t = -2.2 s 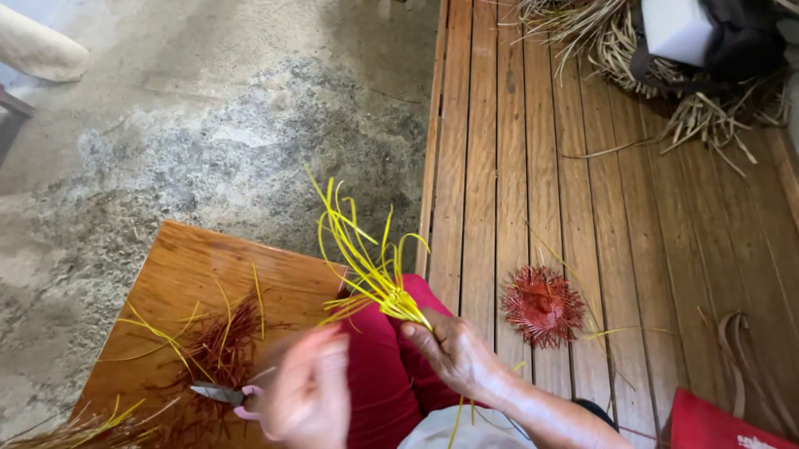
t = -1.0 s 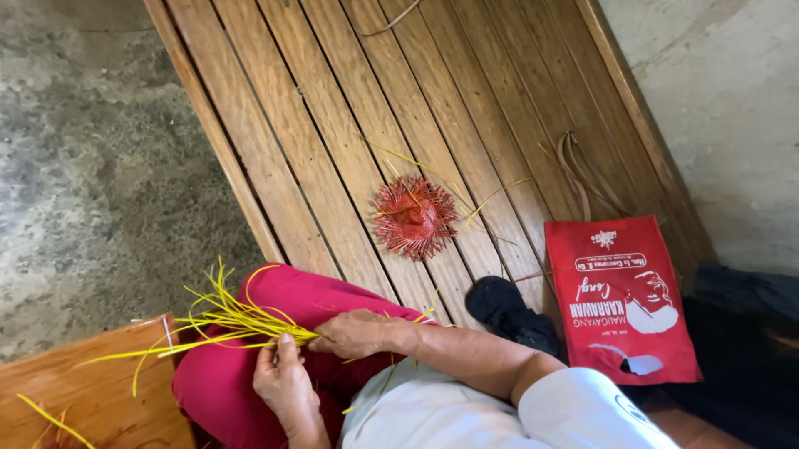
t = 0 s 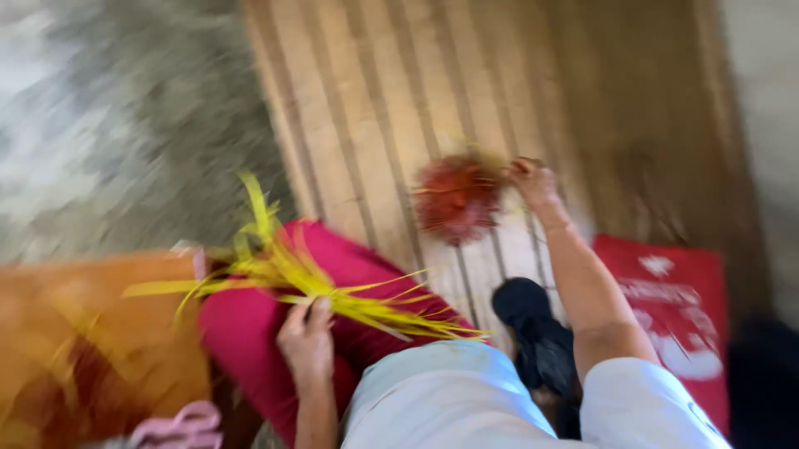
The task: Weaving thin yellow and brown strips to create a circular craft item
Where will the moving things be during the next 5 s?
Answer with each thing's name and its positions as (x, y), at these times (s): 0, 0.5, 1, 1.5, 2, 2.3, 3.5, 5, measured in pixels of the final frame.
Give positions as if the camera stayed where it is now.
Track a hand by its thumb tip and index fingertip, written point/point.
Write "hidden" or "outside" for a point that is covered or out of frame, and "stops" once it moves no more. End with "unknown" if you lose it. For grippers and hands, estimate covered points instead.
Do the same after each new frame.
yellow strip weaving with loose spokes: (322, 294) (329, 298) (334, 297) stops
single thin yellow strip: (494, 146) (496, 136) (420, 225) (326, 336) (326, 326) hidden hidden hidden
left hand: (320, 300)/(318, 293) (321, 305)/(321, 300) (325, 302)/(327, 299) (333, 301)/(334, 299) (333, 304)/(337, 302) (332, 313)/(331, 307) stops
right hand: (504, 171)/(512, 162) (521, 148)/(520, 149) (373, 258)/(363, 264) (349, 294)/(337, 294) (346, 298)/(336, 298) (346, 296)/(337, 293) (344, 293)/(336, 290) (338, 300)/(334, 298)

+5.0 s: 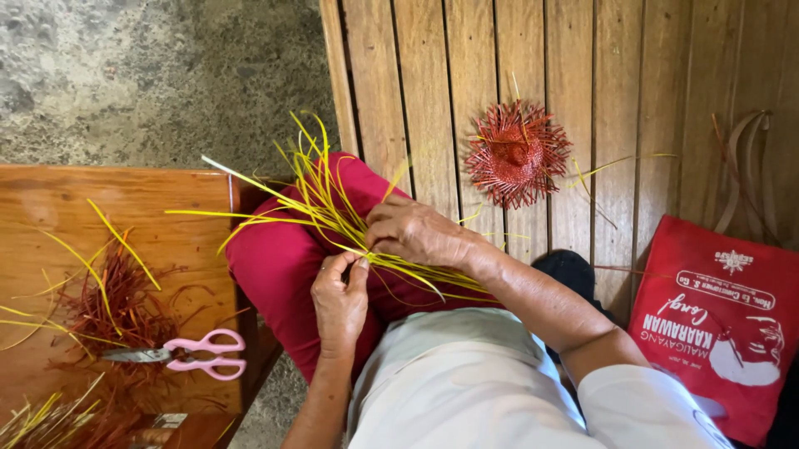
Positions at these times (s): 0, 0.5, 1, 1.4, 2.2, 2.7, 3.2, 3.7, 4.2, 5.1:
yellow strip weaving with loose spokes: (368, 253) (373, 254) (369, 255) (358, 264) (355, 268) (361, 264) (368, 260) (359, 260) (364, 258) (354, 260)
right hand: (371, 250)/(368, 248) (377, 246)/(371, 247) (371, 251)/(368, 248) (351, 263)/(351, 260) (346, 286)/(357, 279) (376, 290)/(366, 289) (378, 271)/(376, 265) (352, 258)/(345, 262) (357, 259)/(360, 253) (349, 270)/(345, 266)

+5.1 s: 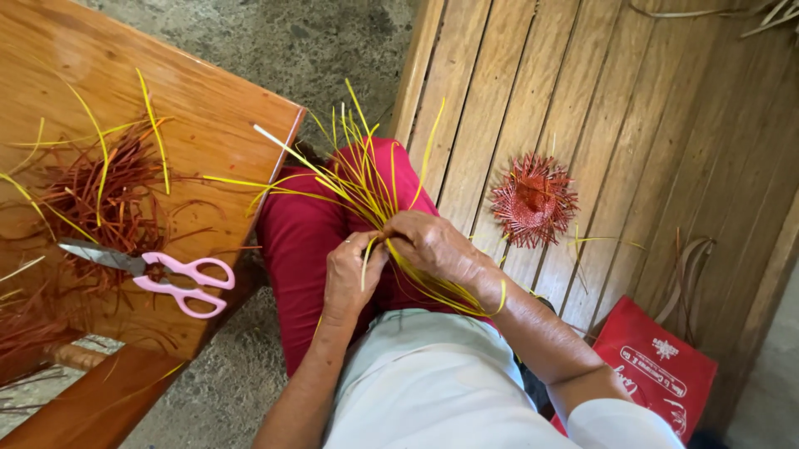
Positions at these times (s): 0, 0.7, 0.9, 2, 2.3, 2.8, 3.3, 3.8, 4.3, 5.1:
right hand: (386, 243)/(382, 238) (402, 251)/(401, 245) (401, 251)/(398, 248) (401, 267)/(395, 261) (402, 265)/(394, 255) (464, 304)/(453, 296) (452, 301)/(442, 296) (459, 310)/(458, 311) (402, 293)/(410, 271) (377, 297)/(370, 265)

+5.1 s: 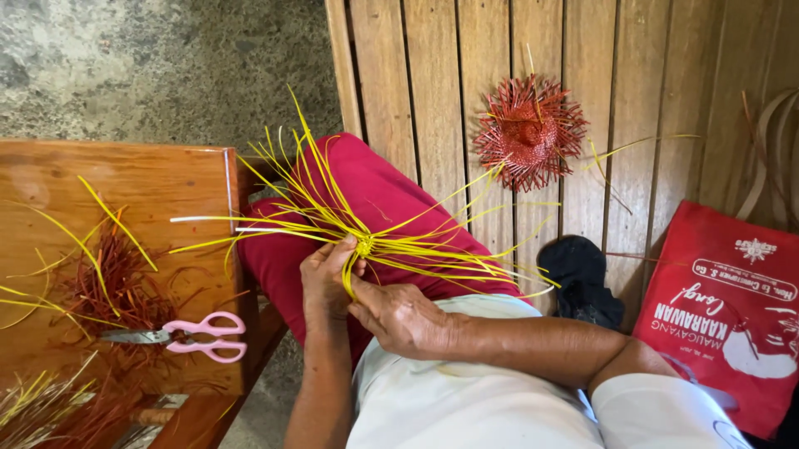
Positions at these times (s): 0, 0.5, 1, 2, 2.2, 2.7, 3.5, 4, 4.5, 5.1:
single thin yellow strip: (634, 143) (634, 143) (634, 143) (634, 143) (634, 143) (634, 143) (639, 138) (575, 170) (407, 215) (337, 287)
left hand: (356, 237)/(355, 244) (353, 237)/(355, 247) (358, 239)/(360, 241) (361, 244)/(360, 238) (361, 243)/(361, 236) (360, 243)/(359, 241) (358, 245)/(353, 239) (335, 273)/(337, 277) (315, 307)/(308, 282) (328, 308)/(319, 302)
right hand: (356, 310)/(340, 279) (350, 336)/(339, 305) (429, 325)/(446, 304) (371, 244)/(371, 239) (370, 243)/(371, 240) (371, 244)/(376, 242) (581, 163)/(584, 157) (625, 182)/(617, 180) (334, 299)/(313, 288) (356, 268)/(348, 266)

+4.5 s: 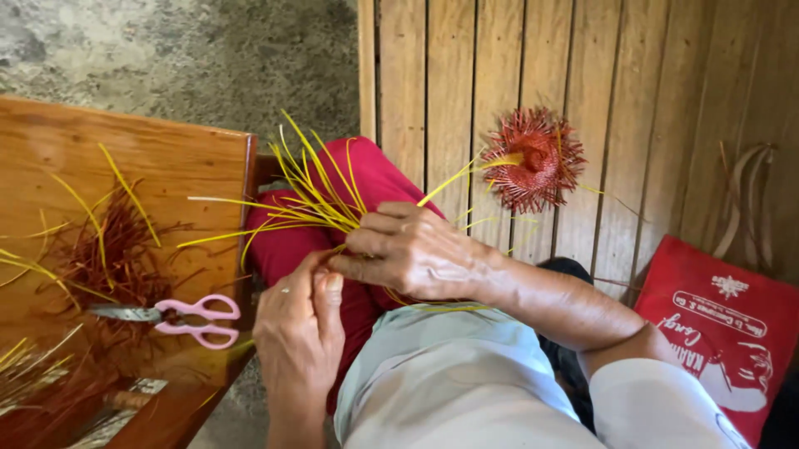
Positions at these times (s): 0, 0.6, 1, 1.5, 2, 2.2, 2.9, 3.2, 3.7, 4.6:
single thin yellow strip: (431, 196) (346, 266) (282, 300) (290, 300) (300, 307) (299, 308) (304, 311) (301, 299) (285, 302) (301, 295)
left hand: (332, 276)/(325, 255) (337, 287)/(329, 280) (363, 251)/(353, 242) (364, 246)/(358, 237) (365, 241)/(357, 237) (364, 239)/(358, 237) (363, 243)/(358, 242) (365, 245)/(363, 242) (366, 246)/(359, 235) (366, 249)/(361, 242)
right hand: (353, 269)/(332, 257) (369, 249)/(362, 247) (373, 235)/(367, 231) (374, 232)/(368, 227) (373, 232)/(366, 225) (370, 238)/(361, 234) (364, 244)/(352, 236) (367, 241)/(357, 237) (387, 251)/(376, 249) (376, 249)/(362, 248)

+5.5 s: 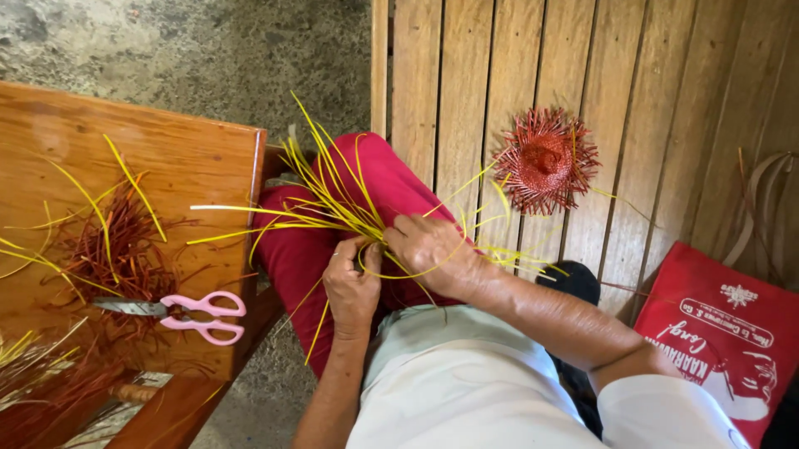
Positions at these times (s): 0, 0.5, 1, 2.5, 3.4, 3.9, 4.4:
single thin yellow strip: (306, 299) (296, 295) (302, 293) (293, 293) (291, 293) (287, 286) hidden
right hand: (392, 243)/(395, 247) (398, 275)/(386, 268) (402, 282)/(396, 273) (385, 241)/(370, 235) (397, 235)/(391, 229) (368, 308)/(355, 302) (378, 310)/(359, 309)

